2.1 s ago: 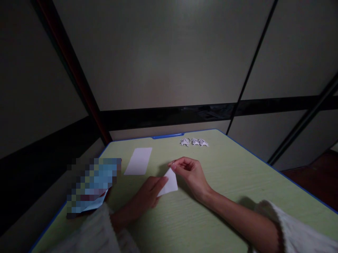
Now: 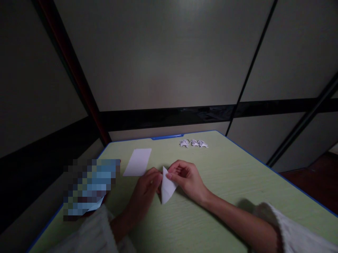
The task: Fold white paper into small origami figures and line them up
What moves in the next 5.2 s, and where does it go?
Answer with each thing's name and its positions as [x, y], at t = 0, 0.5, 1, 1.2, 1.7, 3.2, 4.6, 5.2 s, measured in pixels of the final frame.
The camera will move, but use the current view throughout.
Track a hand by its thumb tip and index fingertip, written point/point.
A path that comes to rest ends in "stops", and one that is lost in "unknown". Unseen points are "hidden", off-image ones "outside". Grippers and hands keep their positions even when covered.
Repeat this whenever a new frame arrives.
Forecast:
folded white paper triangle: [167, 187] [163, 196] [168, 173] [169, 171] [169, 175] [170, 176] [161, 173] [165, 175]
left hand: [162, 176]/[165, 185] [163, 175]/[163, 182] [155, 169]/[154, 172] [160, 172]/[158, 174] [162, 176]/[163, 173] [166, 179]/[164, 181] [158, 177]/[154, 191] [160, 178]/[158, 193]
right hand: [165, 177]/[169, 175] [161, 185]/[167, 183] [168, 171]/[173, 175] [170, 170]/[175, 172] [168, 172]/[174, 173] [170, 169]/[179, 169] [151, 195]/[159, 199] [152, 198]/[159, 201]

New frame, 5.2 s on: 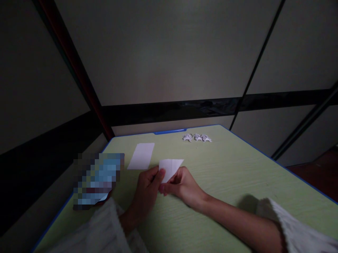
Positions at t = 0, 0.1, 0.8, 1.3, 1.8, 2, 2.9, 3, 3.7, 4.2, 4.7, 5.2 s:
folded white paper triangle: [169, 168] [169, 168] [167, 168] [168, 169] [168, 170] [170, 168] [167, 188] [169, 194] [170, 204] [170, 199] [169, 195] [167, 192]
left hand: [164, 170]/[163, 185] [164, 171]/[164, 185] [165, 169]/[162, 183] [163, 171]/[157, 187] [160, 177]/[166, 177] [158, 179]/[167, 177] [168, 172]/[166, 183] [171, 176]/[170, 185] [172, 181]/[169, 193] [168, 179]/[167, 191] [165, 178]/[167, 189] [162, 177]/[165, 187]
right hand: [157, 189]/[164, 192] [157, 188]/[163, 192] [168, 168]/[172, 177] [195, 141]/[198, 145] [168, 168]/[169, 174] [169, 168]/[171, 173] [168, 178]/[174, 180] [172, 173]/[175, 178] [175, 182]/[183, 189] [175, 181]/[179, 186] [171, 179]/[175, 183] [168, 177]/[173, 182]

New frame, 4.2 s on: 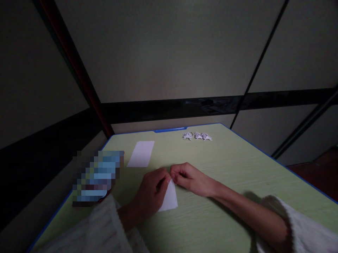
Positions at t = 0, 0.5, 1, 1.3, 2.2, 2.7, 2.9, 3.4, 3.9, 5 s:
folded white paper triangle: [170, 197] [168, 193] [167, 190] [166, 189] [170, 200] [167, 196] [167, 195] [168, 193] [168, 195] [168, 190]
left hand: [168, 177]/[167, 188] [165, 176]/[166, 187] [162, 175]/[165, 185] [161, 174]/[165, 184] [170, 179]/[169, 187] [164, 176]/[164, 188] [163, 176]/[165, 187] [167, 173]/[167, 184] [170, 176]/[166, 185] [170, 175]/[166, 182]
right hand: [175, 179]/[179, 184] [171, 177]/[175, 181] [168, 175]/[173, 180] [167, 174]/[172, 177] [173, 179]/[179, 184] [168, 177]/[174, 183] [166, 176]/[172, 183] [168, 173]/[175, 180] [170, 174]/[177, 181] [169, 171]/[176, 179]

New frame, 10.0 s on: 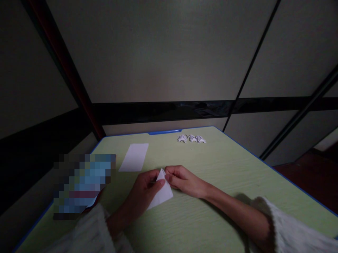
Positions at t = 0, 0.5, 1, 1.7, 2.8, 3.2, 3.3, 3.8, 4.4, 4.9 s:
folded white paper triangle: [162, 190] [162, 186] [162, 190] [161, 189] [161, 184] [161, 182] [161, 183] [160, 181] [160, 182] [159, 179]
left hand: [167, 180]/[165, 185] [163, 179]/[159, 189] [168, 180]/[166, 185] [167, 180]/[168, 184] [165, 180]/[165, 185] [167, 179]/[165, 184] [167, 180]/[166, 185] [166, 180]/[164, 187] [168, 180]/[163, 187] [167, 178]/[163, 184]

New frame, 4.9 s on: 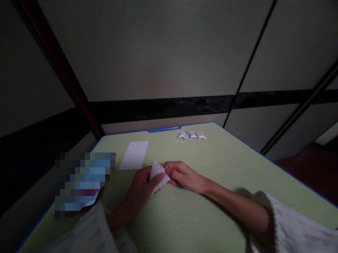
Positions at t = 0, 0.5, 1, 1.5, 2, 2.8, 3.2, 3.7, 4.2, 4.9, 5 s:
left hand: [166, 175]/[162, 181] [165, 175]/[162, 181] [167, 178]/[162, 189] [164, 174]/[160, 186] [163, 175]/[158, 187] [166, 178]/[162, 189] [166, 177]/[162, 189] [164, 175]/[160, 186] [163, 174]/[160, 182] [163, 175]/[162, 179] [164, 176]/[163, 179]

